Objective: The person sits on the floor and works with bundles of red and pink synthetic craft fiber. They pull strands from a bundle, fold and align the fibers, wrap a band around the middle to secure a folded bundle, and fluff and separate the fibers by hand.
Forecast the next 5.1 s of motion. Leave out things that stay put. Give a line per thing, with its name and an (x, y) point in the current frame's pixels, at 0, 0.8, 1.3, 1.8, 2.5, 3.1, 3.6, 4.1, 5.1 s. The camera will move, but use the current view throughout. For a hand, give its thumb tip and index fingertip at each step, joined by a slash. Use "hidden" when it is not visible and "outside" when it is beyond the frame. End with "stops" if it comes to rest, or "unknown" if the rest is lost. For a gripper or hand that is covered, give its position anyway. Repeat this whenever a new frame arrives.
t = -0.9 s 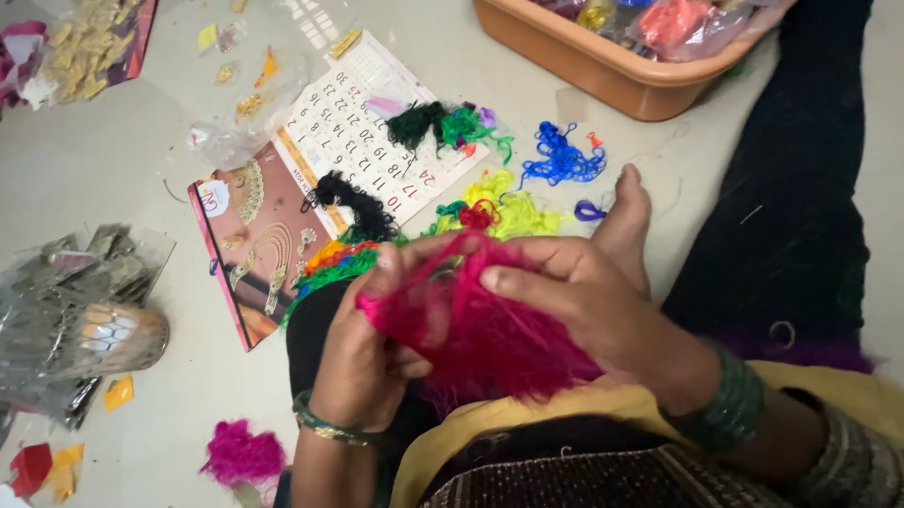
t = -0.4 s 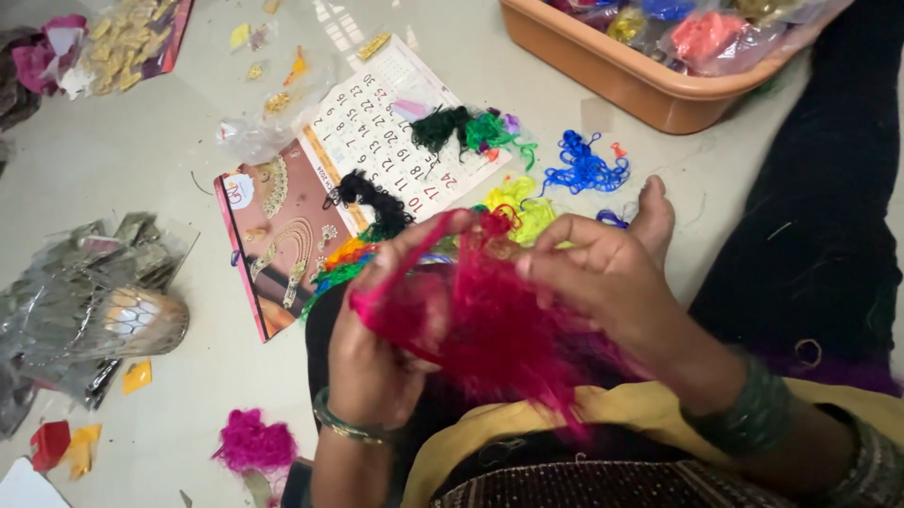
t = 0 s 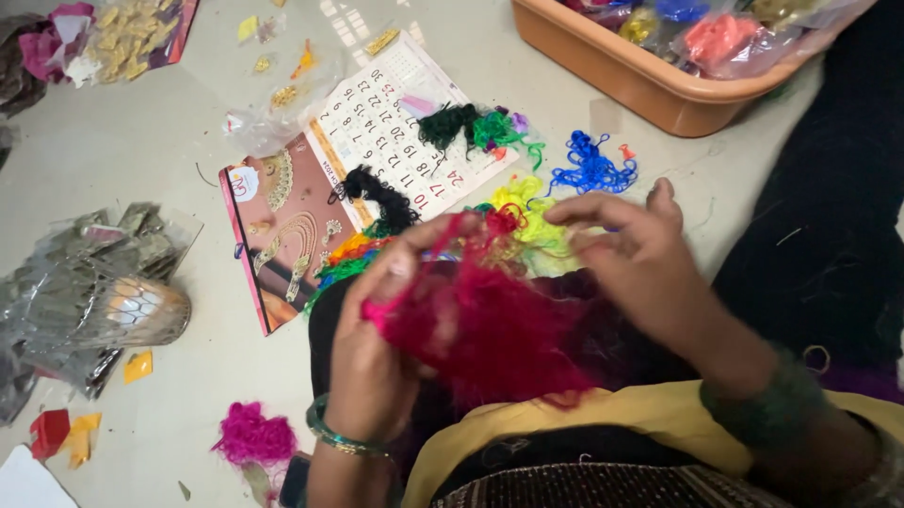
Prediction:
red-pink fiber bundle: (487, 325) (516, 337) (516, 333) (489, 340) (516, 335) (523, 329) (509, 306) (528, 313) (497, 286)
left hand: (396, 247)/(459, 223) (432, 264)/(470, 233) (443, 288)/(482, 271) (421, 275)/(442, 287) (485, 274)/(506, 284) (470, 272)/(493, 213) (477, 278)/(458, 179) (494, 304)/(454, 197) (491, 289)/(461, 183)
right hand: (570, 238)/(556, 229) (678, 192)/(673, 165) (556, 261)/(536, 248) (642, 198)/(643, 148) (530, 267)/(506, 255) (635, 193)/(609, 167) (510, 319)/(488, 272) (569, 308)/(560, 276) (525, 296)/(516, 304)

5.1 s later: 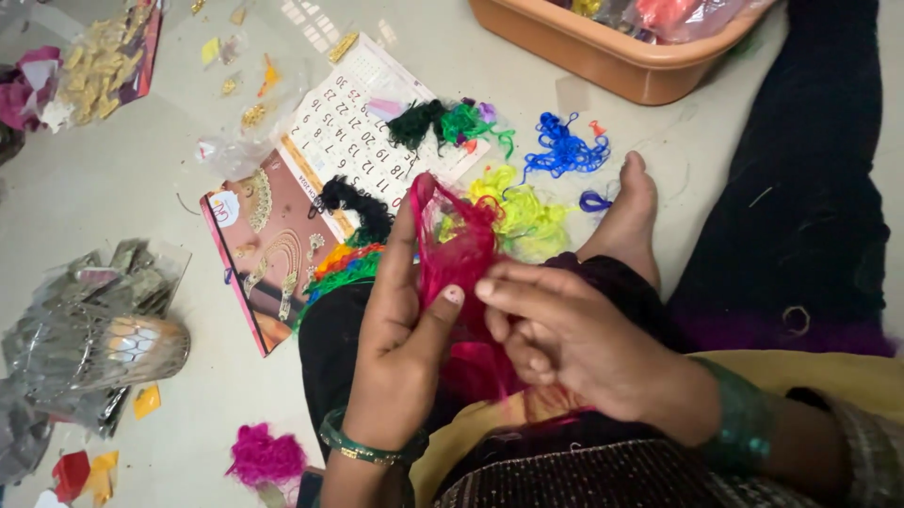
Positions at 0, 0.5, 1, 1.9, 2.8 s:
red-pink fiber bundle: (466, 289) (457, 287) (457, 294) (485, 325) (506, 325)
left hand: (458, 293)/(418, 193) (441, 286)/(385, 197) (454, 298)/(398, 200) (406, 262)/(382, 209) (430, 278)/(417, 205)
right hand: (495, 295)/(489, 304) (479, 337)/(481, 329) (496, 319)/(494, 311) (716, 131)/(726, 93) (542, 275)/(526, 231)

